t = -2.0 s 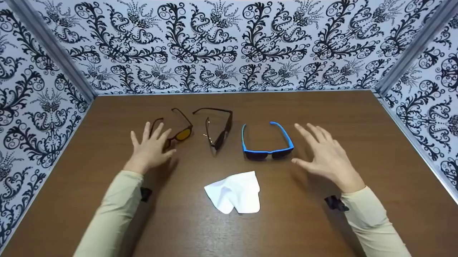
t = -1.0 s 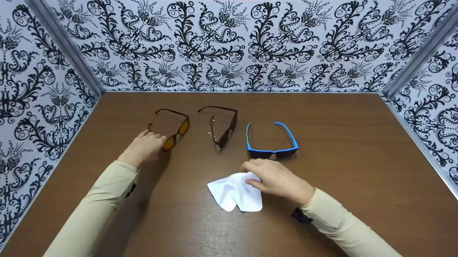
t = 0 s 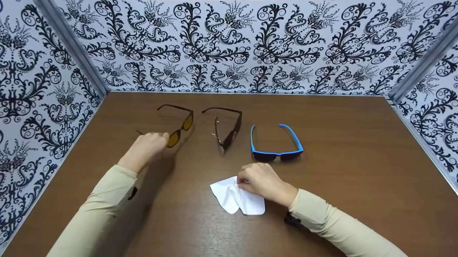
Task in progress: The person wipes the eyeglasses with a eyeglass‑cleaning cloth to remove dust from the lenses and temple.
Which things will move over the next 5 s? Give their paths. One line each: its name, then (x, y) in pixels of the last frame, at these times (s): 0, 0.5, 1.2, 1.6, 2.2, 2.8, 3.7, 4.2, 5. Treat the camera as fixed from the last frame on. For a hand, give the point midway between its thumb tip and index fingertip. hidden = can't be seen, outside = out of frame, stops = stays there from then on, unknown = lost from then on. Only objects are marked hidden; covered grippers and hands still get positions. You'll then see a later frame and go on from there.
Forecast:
dark-framed glasses with amber lenses: (180, 129) (187, 124) (246, 130) (250, 128) (249, 129) (250, 130) (258, 132) (262, 135) (264, 133)
white cleaning cloth: (239, 196) (236, 174) (246, 160) (250, 156) (249, 162) (254, 155) (255, 161) (265, 159) (266, 156)
left hand: (163, 145) (166, 145) (223, 153) (236, 154) (237, 153) (236, 153) (240, 155) (247, 160) (250, 159)
right hand: (240, 187) (246, 166) (251, 143) (251, 139) (243, 149) (250, 142) (251, 150) (263, 146) (263, 142)

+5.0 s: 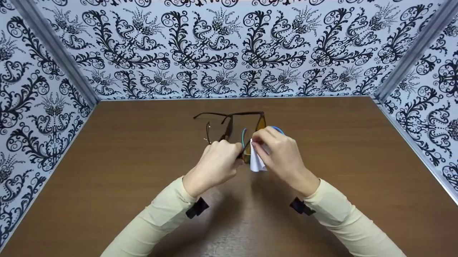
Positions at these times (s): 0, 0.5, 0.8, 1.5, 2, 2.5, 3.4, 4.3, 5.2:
dark-framed glasses with amber lenses: (254, 135) (250, 131) (250, 132) (250, 131) (245, 126) (244, 137) (251, 145) (251, 151) (255, 155)
white cleaning cloth: (257, 158) (249, 164) (254, 155) (251, 156) (247, 159) (265, 145) (258, 158) (266, 155) (274, 154)
left hand: (241, 162) (237, 156) (236, 157) (235, 156) (235, 150) (228, 161) (229, 169) (228, 172) (229, 174)
right hand: (254, 144) (248, 151) (253, 142) (248, 143) (247, 150) (271, 137) (257, 147) (268, 144) (275, 143)

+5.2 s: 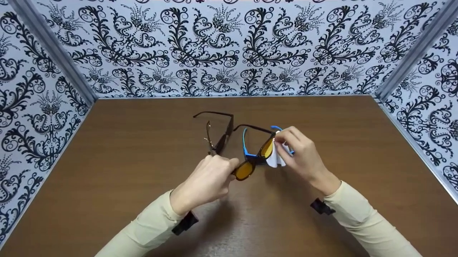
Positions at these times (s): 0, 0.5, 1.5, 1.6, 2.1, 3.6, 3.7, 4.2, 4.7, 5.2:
dark-framed glasses with amber lenses: (257, 156) (255, 155) (256, 157) (257, 159) (257, 154) (263, 129) (262, 130) (259, 131) (237, 121) (239, 122)
white cleaning cloth: (276, 155) (269, 165) (274, 159) (275, 152) (268, 164) (260, 159) (259, 160) (259, 163) (264, 167) (257, 162)
left hand: (231, 176) (231, 175) (233, 178) (235, 179) (235, 176) (247, 157) (245, 157) (237, 151) (223, 143) (225, 143)
right hand: (277, 144) (268, 156) (275, 148) (276, 143) (268, 155) (270, 148) (269, 149) (267, 153) (270, 156) (260, 146)

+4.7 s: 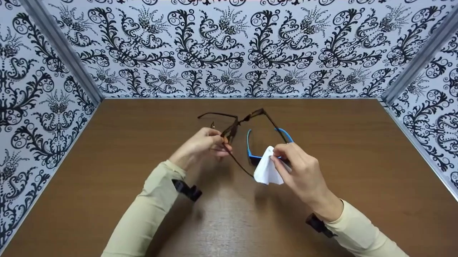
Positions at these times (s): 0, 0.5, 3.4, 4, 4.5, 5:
dark-framed glasses with amber lenses: (241, 122) (244, 123) (266, 132) (267, 131) (267, 133) (262, 132)
white cleaning cloth: (268, 169) (261, 164) (251, 157) (253, 156) (251, 149) (254, 153)
left hand: (227, 144) (229, 144) (248, 149) (249, 148) (248, 151) (245, 150)
right hand: (275, 158) (264, 148) (248, 139) (250, 139) (252, 133) (256, 138)

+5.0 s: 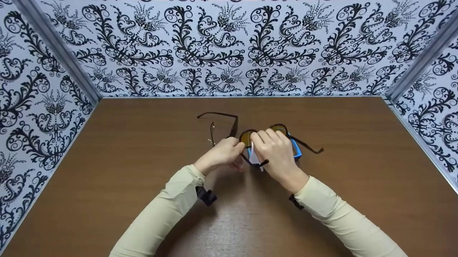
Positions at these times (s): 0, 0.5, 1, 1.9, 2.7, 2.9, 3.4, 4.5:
white cleaning cloth: (254, 156) (252, 161) (257, 151) (273, 147) (273, 147) (269, 155) (276, 146) (274, 154)
right hand: (256, 140) (249, 142) (264, 139) (279, 131) (278, 134) (274, 140) (280, 134) (277, 138)

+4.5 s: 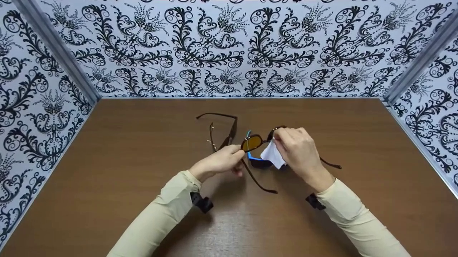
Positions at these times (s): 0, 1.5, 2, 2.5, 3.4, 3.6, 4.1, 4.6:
dark-framed glasses with amber lenses: (265, 141) (265, 137) (265, 139) (254, 130) (239, 125) (241, 127) (251, 135) (262, 146)
white cleaning cloth: (273, 154) (277, 142) (282, 143) (282, 138) (301, 151) (297, 155) (294, 153) (293, 148)
left hand: (245, 159) (252, 163) (252, 164) (246, 156) (228, 150) (229, 152) (236, 160) (245, 168)
right hand: (277, 139) (284, 129) (288, 131) (297, 122) (312, 137) (304, 141) (299, 139) (297, 134)

